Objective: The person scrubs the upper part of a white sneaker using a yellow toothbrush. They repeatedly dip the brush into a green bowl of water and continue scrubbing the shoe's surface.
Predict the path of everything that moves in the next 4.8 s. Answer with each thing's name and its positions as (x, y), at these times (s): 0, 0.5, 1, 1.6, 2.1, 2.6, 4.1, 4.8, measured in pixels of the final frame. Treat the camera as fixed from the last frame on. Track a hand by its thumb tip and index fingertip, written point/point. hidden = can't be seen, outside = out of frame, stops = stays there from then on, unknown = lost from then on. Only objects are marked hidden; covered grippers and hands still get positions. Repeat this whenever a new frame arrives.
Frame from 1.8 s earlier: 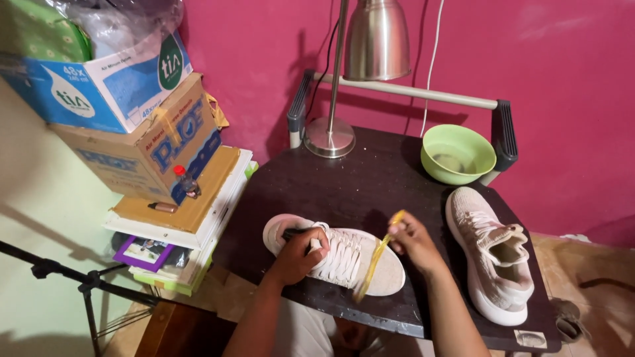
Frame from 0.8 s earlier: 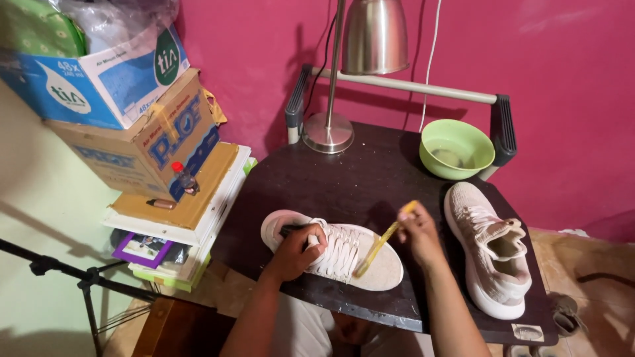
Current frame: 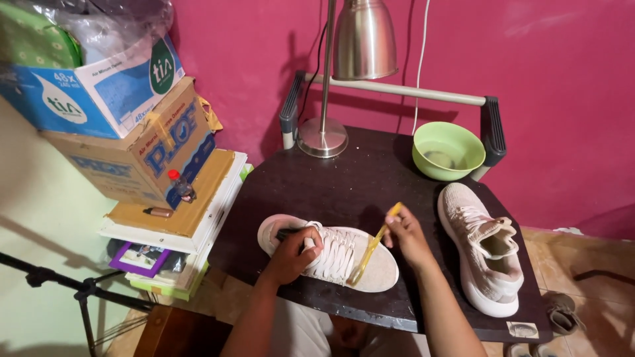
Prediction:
yellow toothbrush: (375, 243) (381, 236) (382, 236) (373, 246) (380, 239) (384, 232) (381, 237) (382, 239)
right hand: (388, 217)/(388, 218) (395, 213)/(396, 211) (398, 211)/(398, 210) (384, 220)/(384, 217) (395, 213)/(395, 212) (400, 210)/(400, 207) (397, 214)/(397, 212) (398, 215)/(397, 211)

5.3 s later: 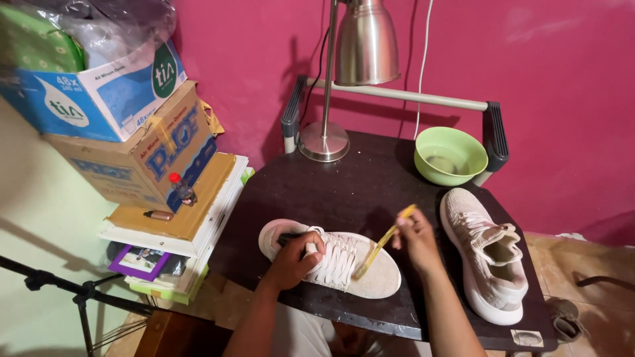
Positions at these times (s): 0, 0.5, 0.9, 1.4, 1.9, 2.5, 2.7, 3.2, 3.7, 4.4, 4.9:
yellow toothbrush: (384, 241) (378, 244) (386, 234) (374, 242) (362, 250) (372, 237) (373, 235) (370, 238) (363, 247) (364, 246) (370, 241)
right hand: (399, 219)/(399, 216) (393, 222)/(392, 219) (406, 213)/(407, 214) (390, 223)/(391, 224) (377, 229)/(380, 231) (390, 220)/(392, 221) (391, 217)/(392, 220) (387, 221)/(388, 224) (378, 229)/(380, 230) (380, 228)/(384, 229) (386, 224)/(388, 224)

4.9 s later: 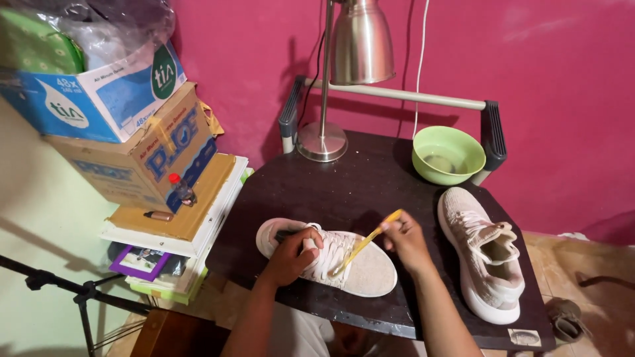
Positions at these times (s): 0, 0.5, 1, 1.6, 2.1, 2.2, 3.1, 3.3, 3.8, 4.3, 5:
yellow toothbrush: (367, 241) (373, 232) (366, 230) (361, 228) (357, 232) (361, 227) (363, 236) (368, 235) (379, 233) (385, 231) (377, 236)
left hand: (316, 253)/(320, 247) (315, 253)/(320, 241) (314, 251)/(320, 222) (309, 254)/(318, 218) (311, 260)/(320, 223) (310, 261)/(320, 223) (311, 253)/(321, 221) (311, 253)/(322, 222) (311, 255)/(320, 225) (313, 253)/(323, 223) (317, 251)/(321, 246)
right hand: (383, 224)/(386, 224) (392, 215)/(396, 217) (387, 218)/(389, 219) (384, 215)/(387, 216) (374, 217)/(378, 219) (384, 212)/(387, 214) (376, 221)/(379, 221) (384, 219)/(386, 220) (395, 214)/(395, 215) (401, 214)/(403, 212) (392, 219)/(392, 218)

